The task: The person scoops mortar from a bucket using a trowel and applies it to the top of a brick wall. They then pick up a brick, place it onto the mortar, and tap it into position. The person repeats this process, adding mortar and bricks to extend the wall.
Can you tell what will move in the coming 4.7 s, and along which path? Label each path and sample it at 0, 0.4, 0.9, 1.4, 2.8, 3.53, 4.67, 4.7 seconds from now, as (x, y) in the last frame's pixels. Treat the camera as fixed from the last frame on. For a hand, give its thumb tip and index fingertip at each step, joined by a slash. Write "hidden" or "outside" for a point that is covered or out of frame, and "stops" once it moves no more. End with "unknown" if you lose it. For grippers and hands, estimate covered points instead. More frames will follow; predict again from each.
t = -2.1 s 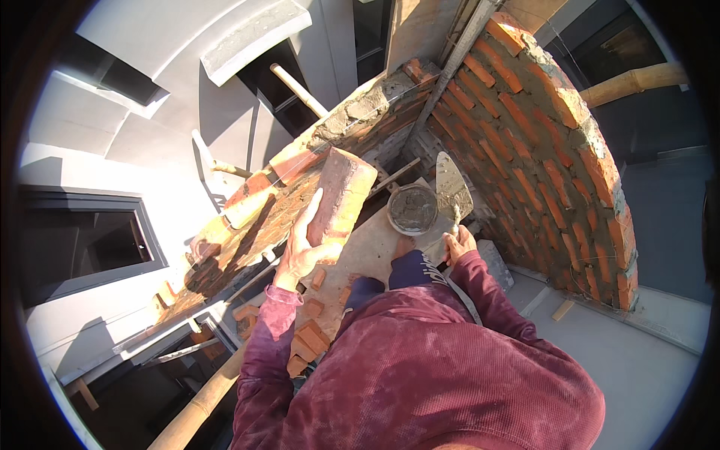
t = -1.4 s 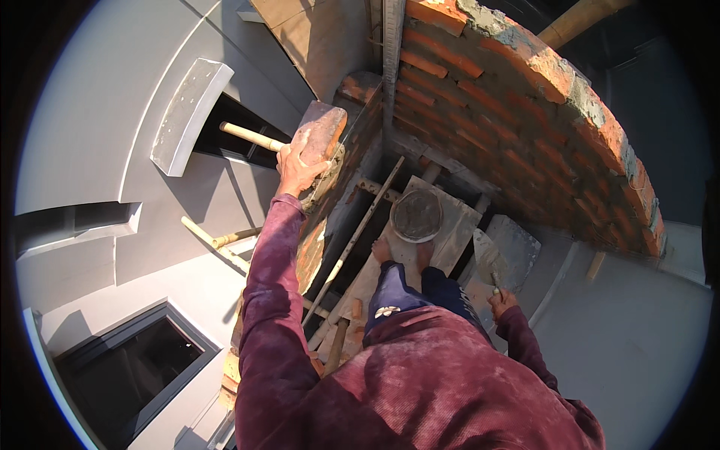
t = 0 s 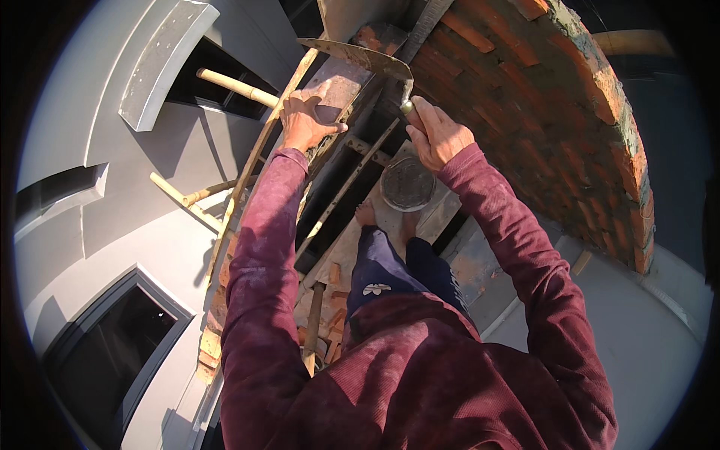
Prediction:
red clay brick: (335, 90) (334, 92) (331, 93) (327, 100) (332, 94) (329, 105) (324, 98) (326, 95)
steel masonry trowel: (366, 60) (341, 49) (348, 62) (347, 75) (370, 71) (375, 82) (316, 98) (315, 97)
left hand: (344, 128)/(324, 85) (343, 130)/(322, 92) (336, 119)/(311, 81) (320, 118)/(295, 99) (320, 118)/(304, 93) (320, 119)/(304, 93) (317, 123)/(296, 109) (317, 124)/(296, 110)
right hand: (412, 133)/(418, 107) (382, 106)/(381, 78) (378, 106)/(380, 89) (363, 119)/(364, 95) (379, 98)/(382, 81) (382, 97)/(387, 83) (343, 145)/(349, 134) (342, 147)/(348, 136)

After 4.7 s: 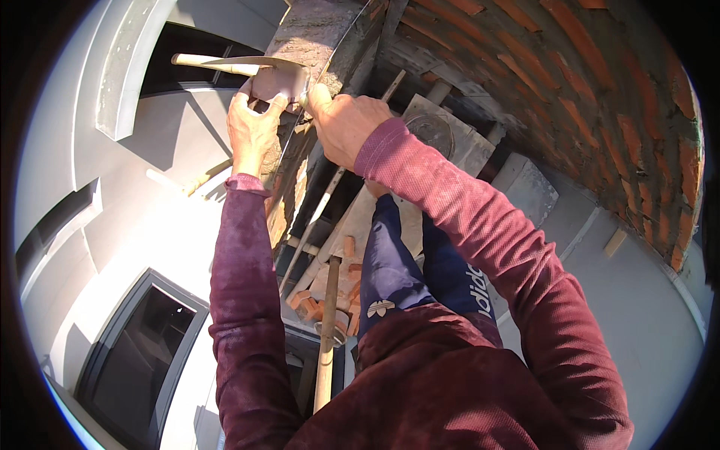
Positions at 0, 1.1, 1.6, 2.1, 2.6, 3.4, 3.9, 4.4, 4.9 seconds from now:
steel masonry trowel: (270, 62) (271, 39) (302, 19) (301, 10) (398, 59) (360, 71) (334, 110) (410, 164) (421, 102)
left hand: (287, 94)/(260, 82) (278, 93)/(256, 78) (276, 88)/(253, 71) (275, 90)/(248, 70) (345, 225)/(324, 202) (386, 304)/(375, 284) (386, 303)/(376, 282) (386, 305)/(377, 285) (385, 291)/(375, 275)
right hand: (320, 122)/(327, 106) (304, 108)/(309, 86) (331, 69)/(345, 58) (325, 66)/(337, 60) (374, 122)/(380, 122) (327, 127)/(329, 117) (306, 180)/(306, 168) (401, 220)/(398, 210) (469, 173)/(478, 155)

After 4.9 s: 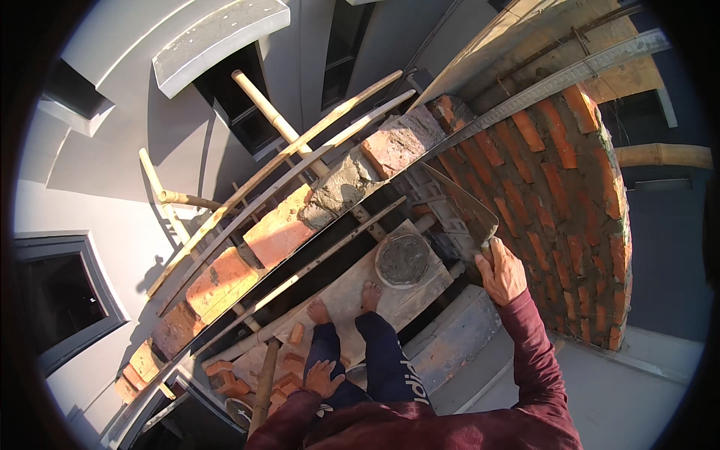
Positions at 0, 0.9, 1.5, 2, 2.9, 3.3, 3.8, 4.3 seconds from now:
steel masonry trowel: (467, 208) (381, 119) (360, 131) (312, 161) (406, 226) (431, 283) (424, 266) (460, 151)
left hand: (344, 378)/(334, 362) (374, 371)/(367, 364) (376, 368)/(369, 361) (377, 368)/(369, 361) (350, 384)/(336, 365) (344, 384)/(334, 369) (337, 381)/(329, 369) (342, 377)/(331, 366)
right hand: (483, 259)/(492, 247) (419, 110)/(419, 109) (397, 119)/(400, 117) (358, 126)/(347, 122) (443, 290)/(448, 276) (435, 306)/(441, 302) (423, 296)/(430, 286) (459, 163)/(466, 156)

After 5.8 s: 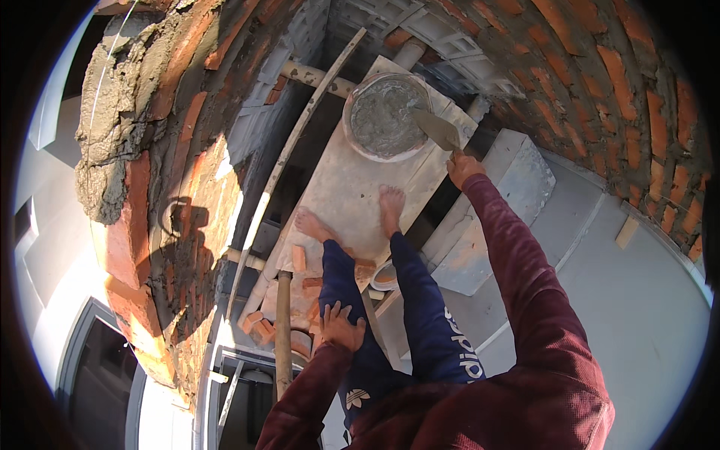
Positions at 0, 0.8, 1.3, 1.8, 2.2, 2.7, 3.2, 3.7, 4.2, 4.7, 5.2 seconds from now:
steel masonry trowel: (439, 130) (395, 135) (454, 216) (85, 176) (78, 116) (119, 111) (142, 91) (118, 112) (52, 113) hidden (207, 171)
left hand: (361, 321)/(348, 306) (351, 323)/(340, 309) (319, 327)/(308, 312) (347, 377)/(338, 365) (389, 368)/(379, 356) (372, 365)/(360, 353) (363, 349)/(364, 335) (374, 335)/(374, 324) (380, 355)/(378, 343) (376, 363)/(360, 344) (392, 337)/(360, 317)
right hand: (448, 162)/(456, 156) (408, 189)/(409, 183) (539, 305)/(533, 283) (143, 52)/(122, 58) (168, 54)/(226, 7) (207, 58)/(229, 38) (231, 33)/(243, 27) (197, 33)/(192, 33) (85, 52)/(90, 47) unknown

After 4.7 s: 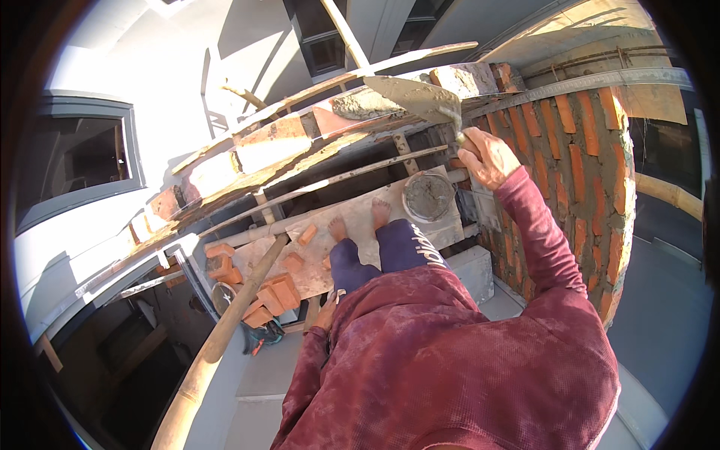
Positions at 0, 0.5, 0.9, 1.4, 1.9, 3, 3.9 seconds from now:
steel masonry trowel: (422, 101) (376, 142) (428, 149) (444, 209) (422, 206) (369, 119) (352, 104)
left hand: (343, 302)/(337, 288) (353, 304)/(337, 283) (350, 296)/(339, 277) (348, 296)/(340, 282) (350, 292)/(338, 279) (306, 289)/(298, 281) (207, 422)/(206, 425)
right hand: (462, 157)/(463, 142) (391, 175)/(399, 173) (437, 180)/(441, 179) (446, 228)/(450, 225) (416, 218)/(415, 220) (423, 148)/(430, 139) (406, 121)/(388, 99)

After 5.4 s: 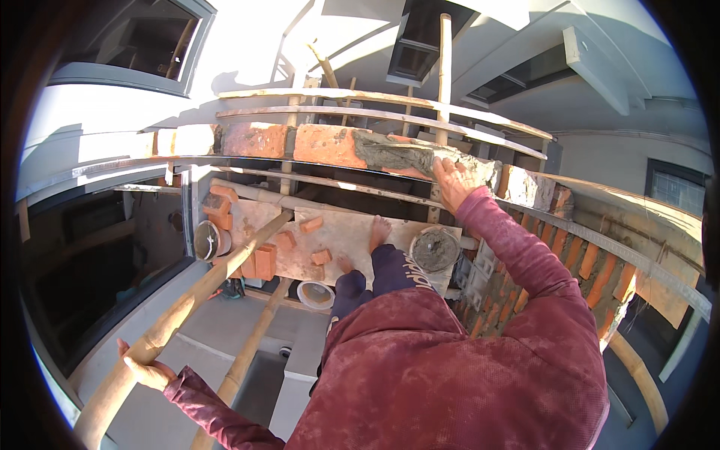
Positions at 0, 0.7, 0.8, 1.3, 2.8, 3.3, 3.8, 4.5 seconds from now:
steel masonry trowel: (411, 157) (384, 182) (382, 177) (383, 165) (432, 184) (452, 268) (445, 260) (436, 258)
left hand: (124, 356)/(118, 341) (121, 346)/(115, 330) (122, 344)/(116, 329) (127, 342)/(118, 331) (148, 350)/(133, 335) (333, 331)/(316, 302) (334, 312)/(327, 294) (330, 310)/(328, 296)
right hand: (447, 184)/(444, 163) (405, 208)/(389, 221) (404, 201)/(385, 214) (403, 190)/(386, 200) (431, 206)/(441, 200) (451, 291)/(457, 287) (434, 281)/(440, 280) (426, 270)/(429, 275)

